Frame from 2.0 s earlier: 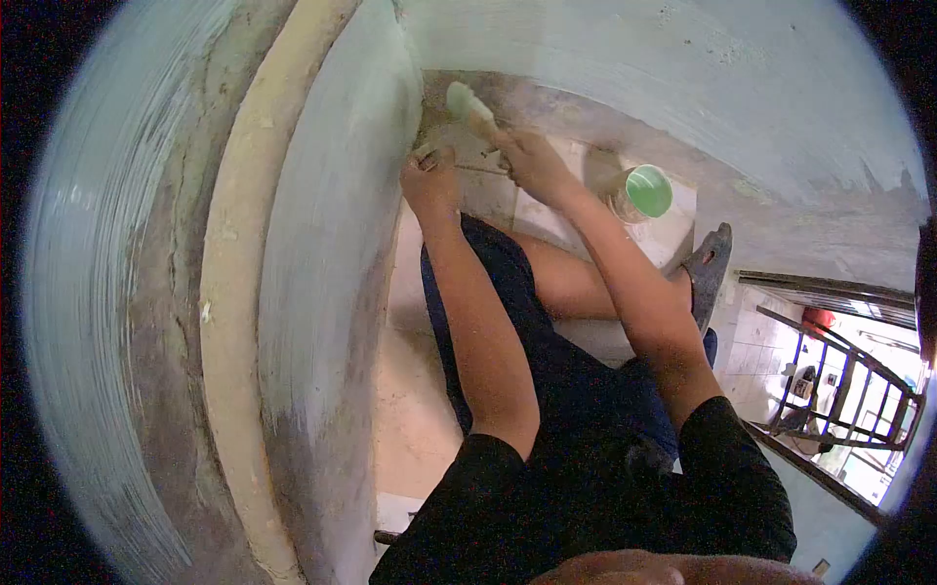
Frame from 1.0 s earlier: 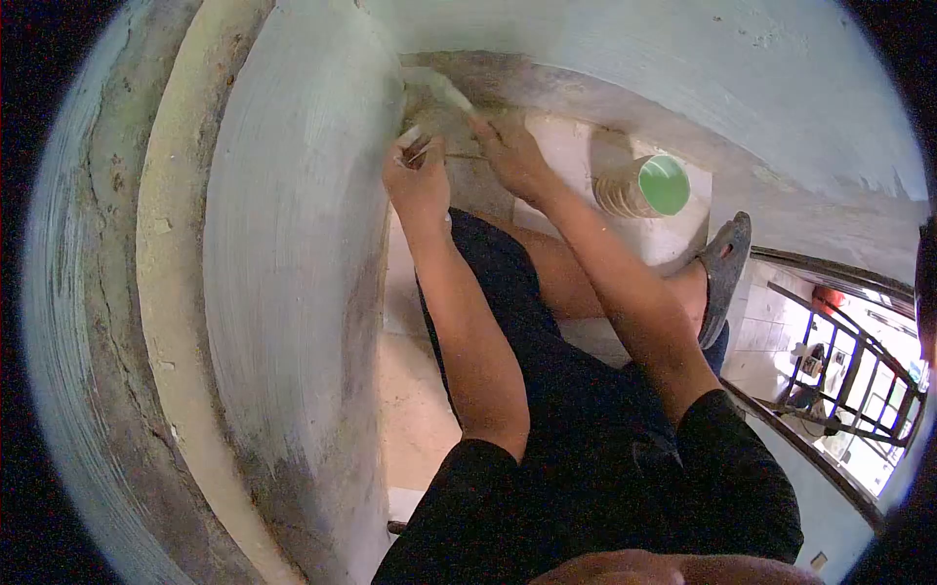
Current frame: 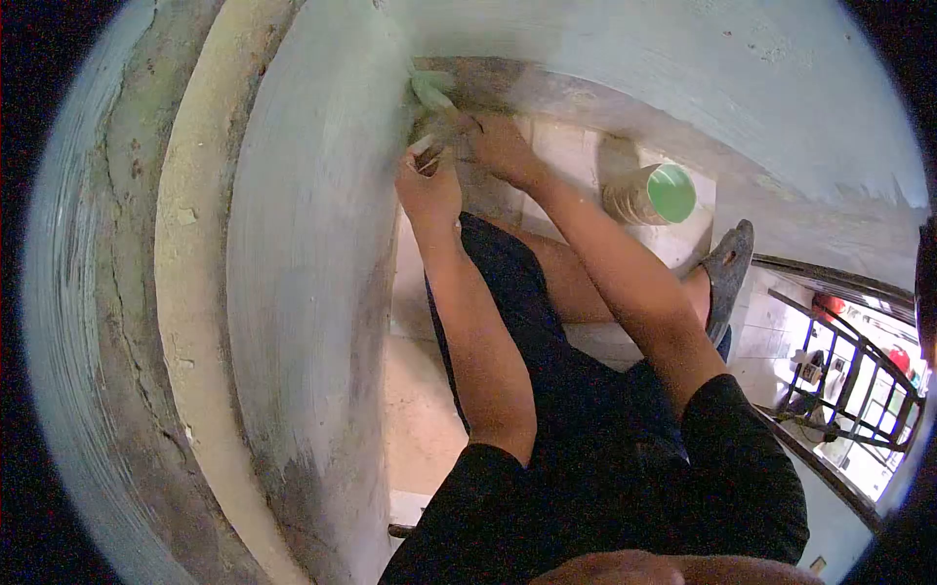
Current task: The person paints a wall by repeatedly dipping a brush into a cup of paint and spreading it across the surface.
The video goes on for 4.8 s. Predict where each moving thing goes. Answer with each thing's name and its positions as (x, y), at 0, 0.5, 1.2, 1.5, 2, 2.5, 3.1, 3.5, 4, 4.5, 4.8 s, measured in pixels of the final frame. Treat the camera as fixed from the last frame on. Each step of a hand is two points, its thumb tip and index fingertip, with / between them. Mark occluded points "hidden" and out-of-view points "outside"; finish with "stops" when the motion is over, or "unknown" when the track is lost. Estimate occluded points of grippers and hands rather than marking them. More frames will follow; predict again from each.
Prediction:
paintbrush: (447, 107) (472, 111) (485, 109) (470, 103) (475, 113) (495, 111) (511, 119) (432, 91) (510, 85) (548, 119) (526, 91)
right hand: (456, 121)/(463, 125) (493, 137)/(494, 139) (507, 139)/(504, 131) (477, 119)/(486, 129) (492, 142)/(494, 146) (505, 125)/(509, 123) (517, 153)/(529, 143) (457, 123)/(469, 109) (520, 115)/(533, 111) (550, 159)/(565, 157) (533, 123)/(543, 112)

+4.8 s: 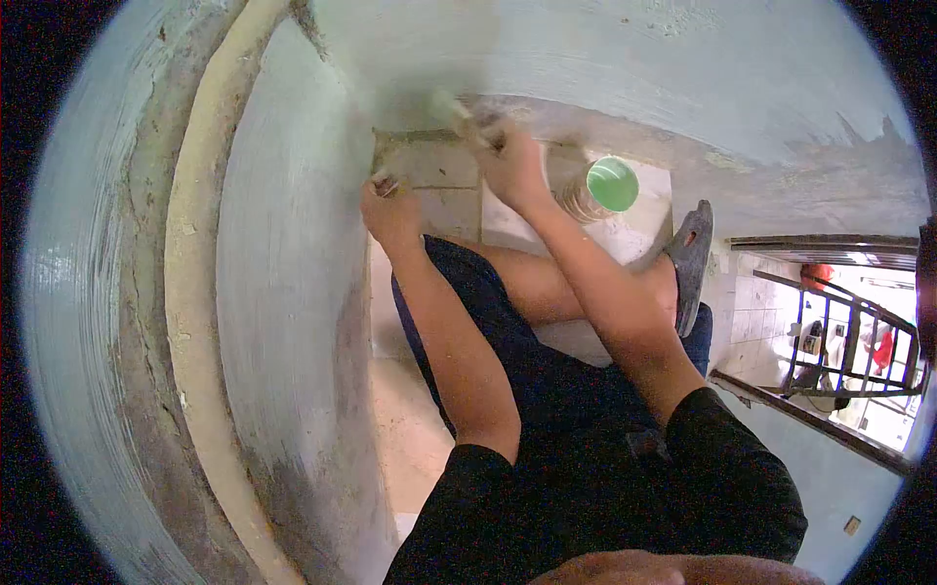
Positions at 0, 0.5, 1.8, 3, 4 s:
paintbrush: (463, 116) (487, 148) (491, 141) (511, 140) (459, 138)
right hand: (472, 144)/(481, 132) (499, 178)/(512, 177) (492, 161)/(504, 155) (509, 156)/(522, 162) (441, 174)/(449, 159)

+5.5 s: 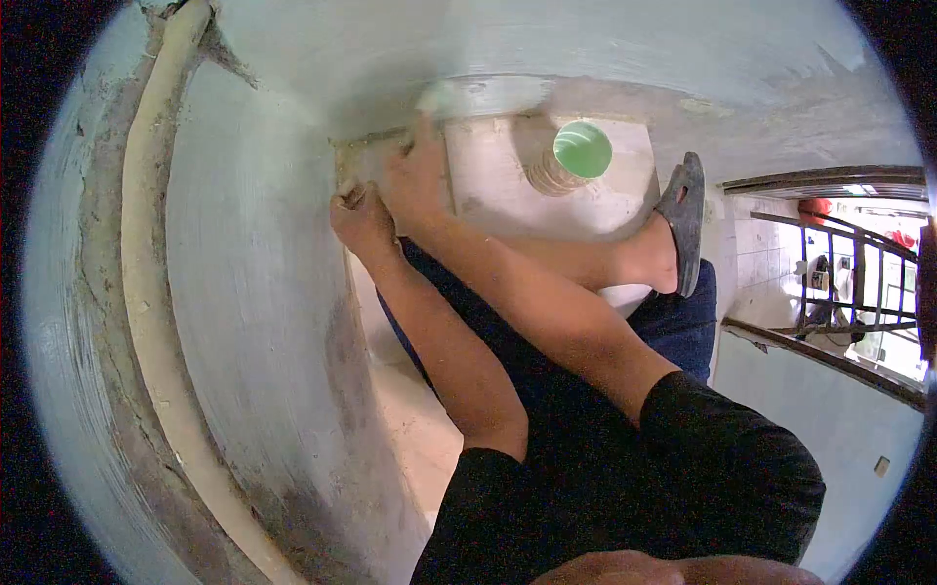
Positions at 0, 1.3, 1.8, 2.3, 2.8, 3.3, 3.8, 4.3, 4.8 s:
paintbrush: (425, 120) (677, 139) (634, 133) (589, 113) (553, 116) (651, 129) (572, 115) (690, 137) (607, 116)
cup of green paint: (575, 155) (575, 155) (566, 184) (568, 194) (570, 204) (572, 203) (577, 203) (578, 200) (585, 203)
left hand: (371, 186)/(357, 186) (582, 196)/(556, 132) (544, 223)/(544, 153) (567, 236)/(557, 162) (570, 242)/(562, 175) (570, 245)/(568, 182) (578, 241)/(570, 175) (577, 240)/(568, 172) (582, 242)/(577, 175)
right hand: (401, 150)/(405, 123) (670, 167)/(651, 180) (622, 143)/(615, 135) (581, 128)/(575, 121) (556, 133)/(547, 128) (651, 138)/(647, 137) (576, 121)/(569, 116) (690, 143)/(683, 143) (603, 126)/(591, 137)

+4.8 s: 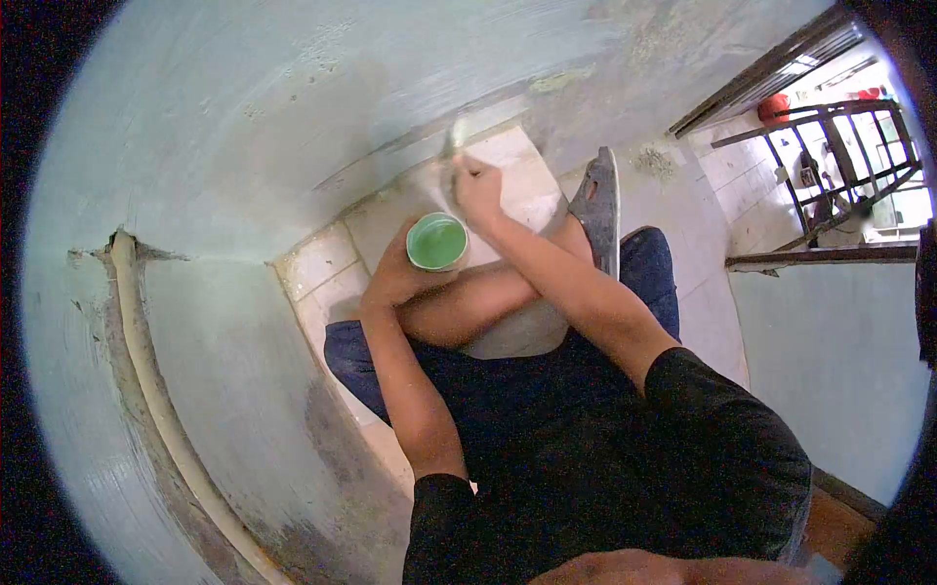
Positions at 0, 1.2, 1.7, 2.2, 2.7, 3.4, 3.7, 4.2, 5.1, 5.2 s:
paintbrush: (458, 146) (434, 158) (580, 102) (458, 151) (441, 144) (467, 127) (395, 165) (368, 186) (347, 196) (408, 152)
cup of green paint: (438, 244) (443, 247) (443, 248) (445, 246) (446, 246) (352, 240) (277, 286) (266, 297) (254, 308) (258, 305)
left hand: (458, 275)/(437, 219) (458, 281)/(440, 220) (461, 278)/(441, 220) (461, 280)/(442, 219) (462, 281)/(441, 219) (390, 263)/(358, 232) (312, 274)/(272, 268) (301, 278)/(265, 282) (281, 280)/(244, 298) (284, 279)/(247, 298)
right hand: (457, 157)/(454, 172) (448, 162)/(448, 167) (569, 111)/(565, 109) (466, 157)/(465, 163) (444, 151)/(443, 153) (462, 134)/(467, 134) (383, 175)/(388, 174) (368, 193)/(368, 196) (346, 201)/(347, 200) (414, 163)/(409, 161)

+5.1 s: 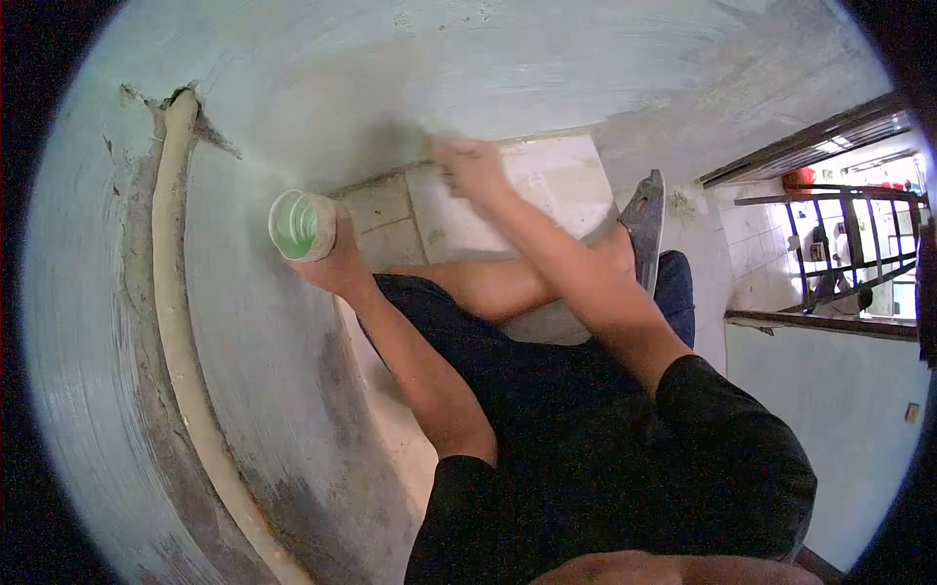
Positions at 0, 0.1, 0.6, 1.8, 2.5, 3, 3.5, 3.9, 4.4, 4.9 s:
paintbrush: (432, 145) (503, 122) (497, 137) (594, 144) (618, 148) (577, 133) (682, 118) (621, 130) (616, 114) (645, 109)
cup of green paint: (303, 227) (307, 225) (326, 206) (487, 186) (526, 193) (534, 196) (548, 200) (542, 200) stops
left hand: (343, 205)/(293, 214) (347, 205)/(296, 216) (370, 196)/(316, 197) (512, 215)/(486, 174) (547, 216)/(522, 177) (554, 221)/(528, 180) (567, 220)/(549, 182) (565, 227)/(547, 190) (556, 231)/(536, 192) (552, 228)/(533, 192)
right hand: (432, 148)/(428, 149) (508, 134)/(500, 131) (492, 146)/(485, 161) (591, 149)/(577, 159) (614, 149)/(604, 156) (582, 142)/(576, 155) (678, 119)/(676, 120) (615, 143)/(618, 146) (608, 128)/(605, 129) (643, 104)/(624, 99)

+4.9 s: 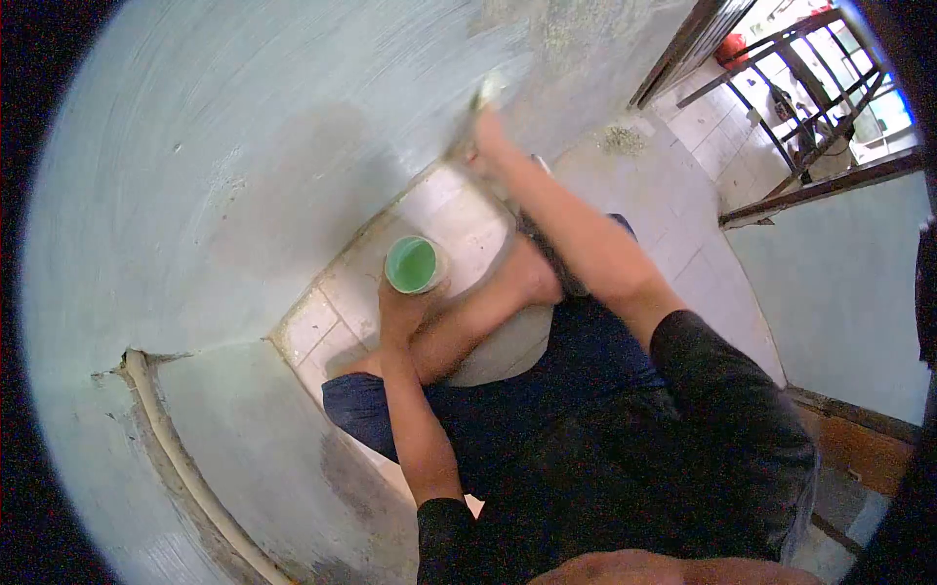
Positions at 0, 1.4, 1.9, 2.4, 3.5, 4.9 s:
paintbrush: (485, 101) (574, 52) (557, 55) (551, 70) (482, 157) (473, 147)
right hand: (478, 97)/(459, 104) (570, 44)/(564, 70) (559, 41)/(544, 74) (552, 57)/(537, 88) (494, 141)/(470, 172) (473, 151)/(475, 156)

